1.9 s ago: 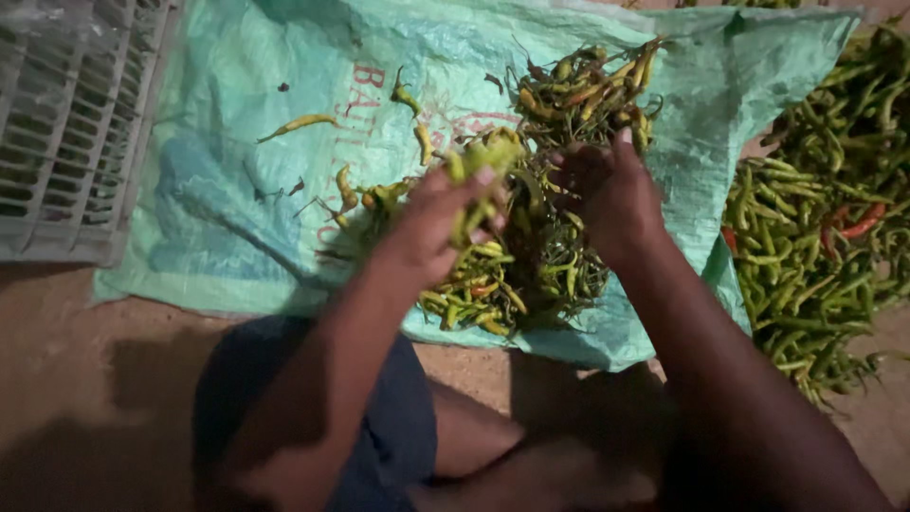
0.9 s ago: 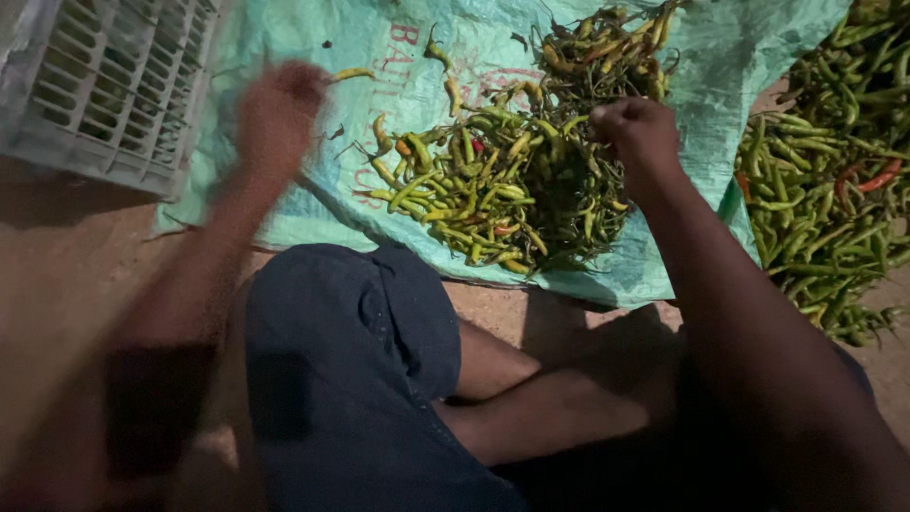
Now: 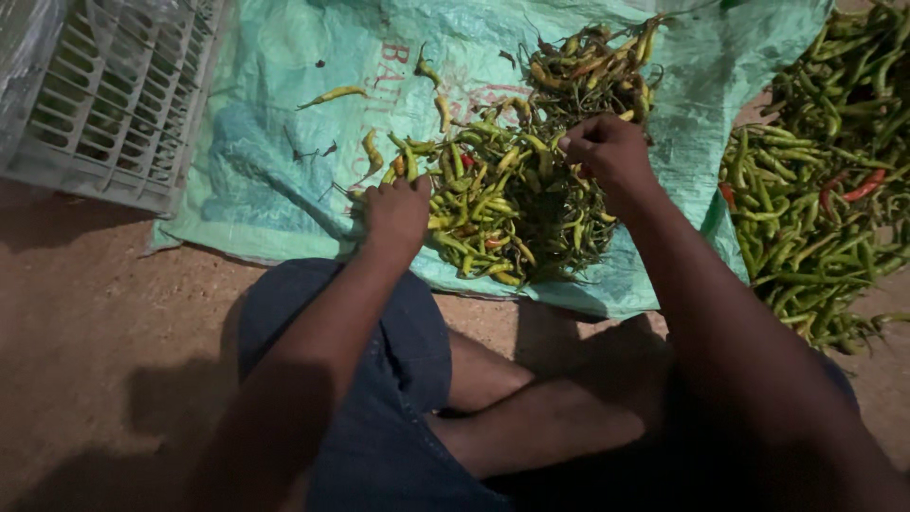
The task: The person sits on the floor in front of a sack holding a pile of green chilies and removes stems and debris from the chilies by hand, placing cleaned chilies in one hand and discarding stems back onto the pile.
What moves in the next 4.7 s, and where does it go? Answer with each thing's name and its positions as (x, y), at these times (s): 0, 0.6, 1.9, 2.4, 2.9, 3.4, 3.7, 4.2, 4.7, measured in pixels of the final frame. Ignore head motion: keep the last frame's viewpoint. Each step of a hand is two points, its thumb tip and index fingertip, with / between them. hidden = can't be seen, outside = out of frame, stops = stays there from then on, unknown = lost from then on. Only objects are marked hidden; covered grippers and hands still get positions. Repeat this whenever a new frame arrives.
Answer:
bunch of green chilies: hidden hidden (509, 143) (497, 142) (505, 121) (526, 124) (502, 116) (492, 147) (489, 161)
left hand: (415, 198)/(418, 183) (447, 222)/(454, 177) (514, 157)/(526, 119) (505, 135)/(506, 111) (515, 123)/(512, 101) (530, 140)/(531, 118) (514, 120)/(512, 97) (506, 121)/(510, 121) (513, 143)/(506, 142)
right hand: (564, 142)/(572, 143) (554, 145)/(561, 148) (561, 135)/(540, 141) (536, 146)/(540, 159) (550, 143)/(556, 152) (556, 138)/(561, 153) (567, 128)/(574, 142) (559, 137)/(572, 127) (517, 196)/(524, 173)

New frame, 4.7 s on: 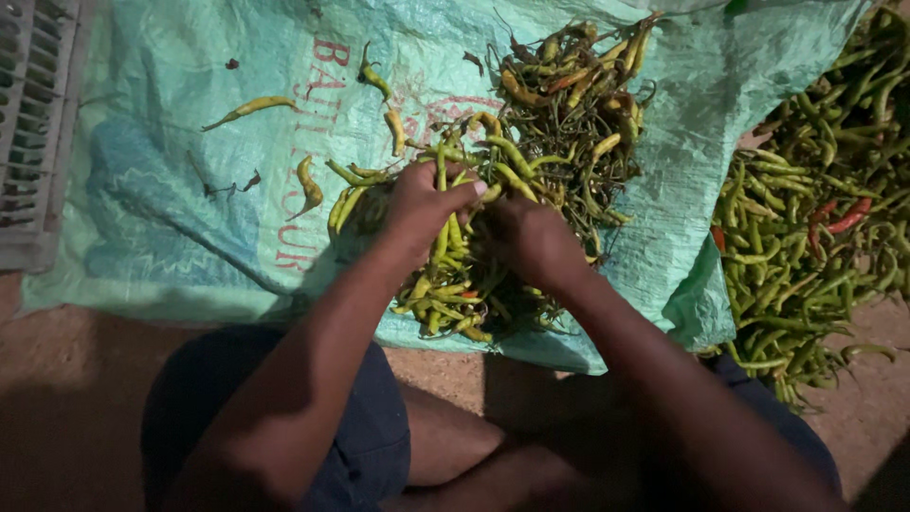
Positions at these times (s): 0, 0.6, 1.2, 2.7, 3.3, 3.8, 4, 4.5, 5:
bunch of green chilies: (452, 206) (458, 220) (459, 208) (446, 194) (444, 202) (422, 179) (422, 171) (455, 194) (451, 187)
left hand: (481, 188)/(473, 182) (492, 208)/(490, 202) (468, 171)/(466, 172) (442, 143)/(429, 147) (438, 145)/(440, 167) (394, 137)/(424, 121) (396, 133)/(437, 105) (443, 155)/(471, 143) (432, 155)/(456, 150)
right hand: (486, 247)/(495, 219) (525, 183)/(524, 188) (535, 166)/(531, 192) (489, 215)/(495, 234) (485, 240)/(482, 239) (517, 198)/(524, 170) (535, 182)/(540, 163) (478, 225)/(481, 217) (508, 200)/(517, 201)

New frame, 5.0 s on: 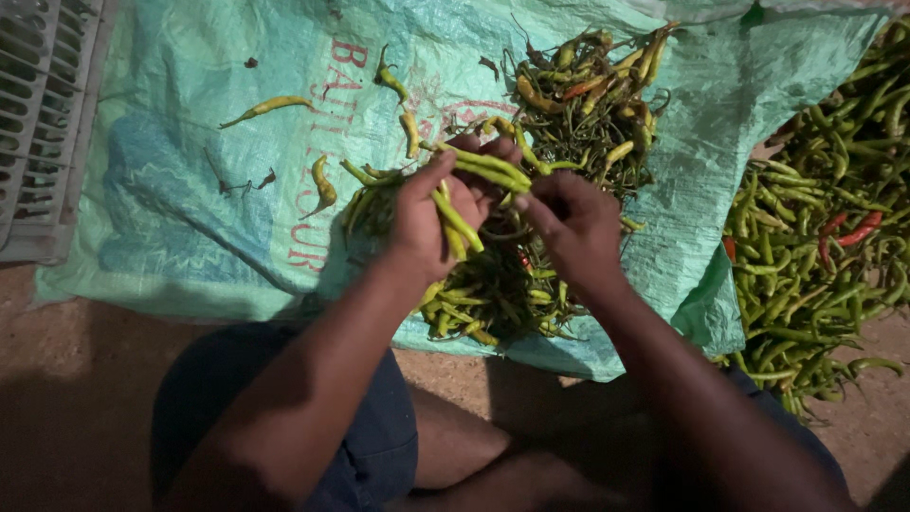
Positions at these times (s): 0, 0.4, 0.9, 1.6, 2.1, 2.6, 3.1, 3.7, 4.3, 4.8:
bunch of green chilies: (466, 188) (477, 199) (466, 194) (445, 198) (444, 186) (462, 199) (459, 198) (471, 179) (493, 196) (467, 173)
left hand: (449, 155)/(473, 151) (471, 156)/(478, 167) (458, 143)/(467, 161) (412, 130)/(433, 146) (425, 135)/(459, 135) (437, 142)/(486, 147) (432, 141)/(454, 156) (500, 183)/(497, 167) (500, 223)/(512, 204) (498, 178)/(477, 128)
right hand: (521, 202)/(530, 204) (518, 213)/(512, 224) (542, 199)/(547, 221) (496, 261)/(478, 240) (561, 185)/(565, 180) (506, 221)/(506, 207) (466, 272)/(464, 254) (537, 188)/(555, 203) (565, 171)/(573, 156) (548, 186)/(555, 174)

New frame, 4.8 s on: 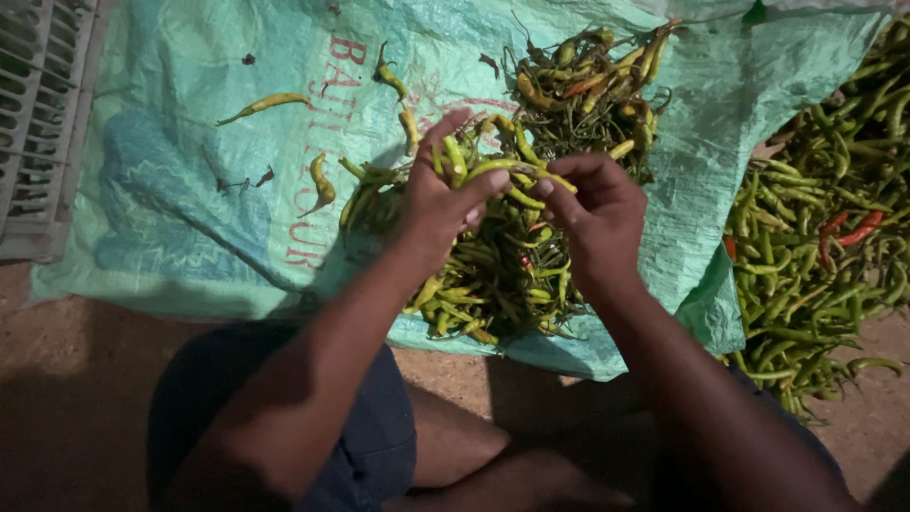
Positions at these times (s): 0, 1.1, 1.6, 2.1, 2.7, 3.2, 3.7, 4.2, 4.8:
bunch of green chilies: (466, 171) (464, 192) (468, 179) (480, 188) (493, 196) (500, 200) (484, 188) (494, 198) (504, 204)
left hand: (498, 176)/(477, 125) (488, 179)/(492, 174) (506, 185)/(511, 173) (504, 185)/(507, 171) (519, 201)/(504, 199) (521, 205)/(506, 200) (515, 195)/(511, 201) (520, 210)/(510, 201) (514, 216)/(511, 204)
right hand: (548, 184)/(556, 172) (544, 187)/(551, 171) (536, 193)/(545, 184) (536, 193)/(540, 174) (542, 203)/(544, 199) (571, 189)/(565, 191) (558, 180)/(562, 156) (539, 209)/(541, 196) (540, 206)/(547, 213)

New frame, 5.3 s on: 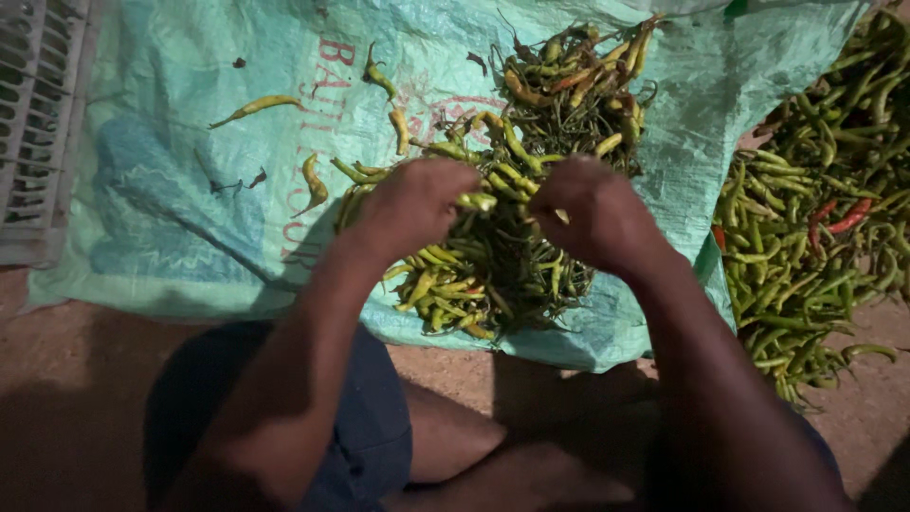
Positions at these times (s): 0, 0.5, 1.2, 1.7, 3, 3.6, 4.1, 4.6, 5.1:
bunch of green chilies: (466, 201) (320, 91) hidden hidden hidden hidden hidden hidden hidden
bunch of green chilies: hidden hidden hidden hidden (464, 190) (428, 175) (456, 185) (451, 182) (455, 232)
pale green chili piece: hidden hidden hidden hidden (539, 228) (572, 199) (545, 221) (594, 191) (514, 249)
left hand: (460, 202)/(473, 183) (347, 79)/(354, 86) outside outside (465, 193)/(474, 186) (442, 187)/(450, 175) (475, 199)/(473, 200) (464, 185)/(458, 185) (459, 251)/(453, 225)
right hand: (535, 214)/(537, 212) (569, 169)/(584, 168) (525, 201)/(521, 193) (512, 228)/(517, 197) (496, 237)/(501, 247) (546, 188)/(551, 181) (507, 230)/(507, 223) (566, 176)/(566, 205) (496, 265)/(490, 237)

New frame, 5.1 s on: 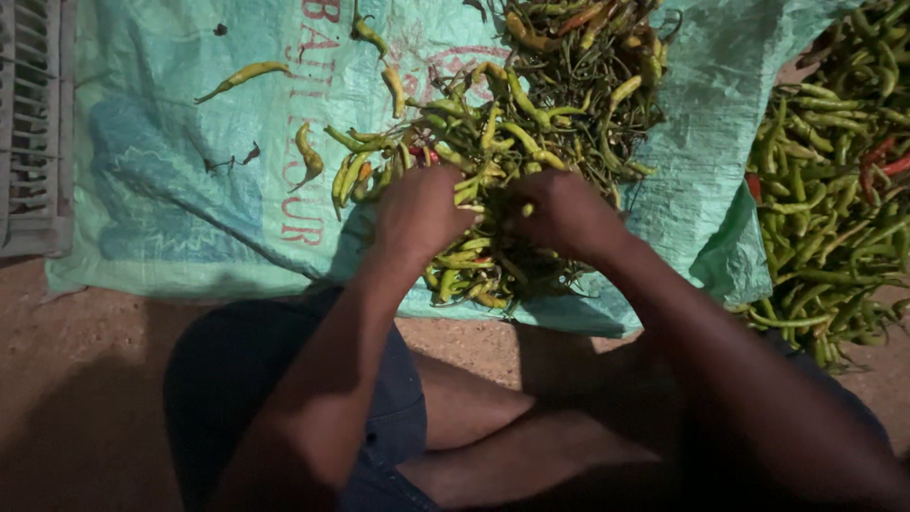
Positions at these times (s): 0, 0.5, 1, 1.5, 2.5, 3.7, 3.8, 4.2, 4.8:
bunch of green chilies: (464, 195) (480, 214) (477, 175) (485, 179) (483, 166) (463, 158) (481, 175) (447, 139) (439, 141)
pale green chili piece: (528, 209) (563, 173) (572, 165) (563, 166) (586, 153) (562, 168) (557, 172) (584, 149) (559, 176)
left hand: (469, 215)/(462, 188) (479, 232)/(466, 210) (502, 203)/(494, 190) (516, 195)/(491, 185) (499, 182)/(505, 188) (472, 171)/(464, 161) (482, 184)/(480, 160) (477, 150)/(473, 141) (433, 116)/(434, 105)
right hand: (509, 228)/(501, 199) (533, 181)/(536, 170) (525, 183)/(517, 177) (524, 186)/(522, 182) (537, 169)/(533, 174) (545, 182)/(541, 141) (540, 188)/(528, 153) (538, 152)/(535, 149) (514, 180)/(518, 196)

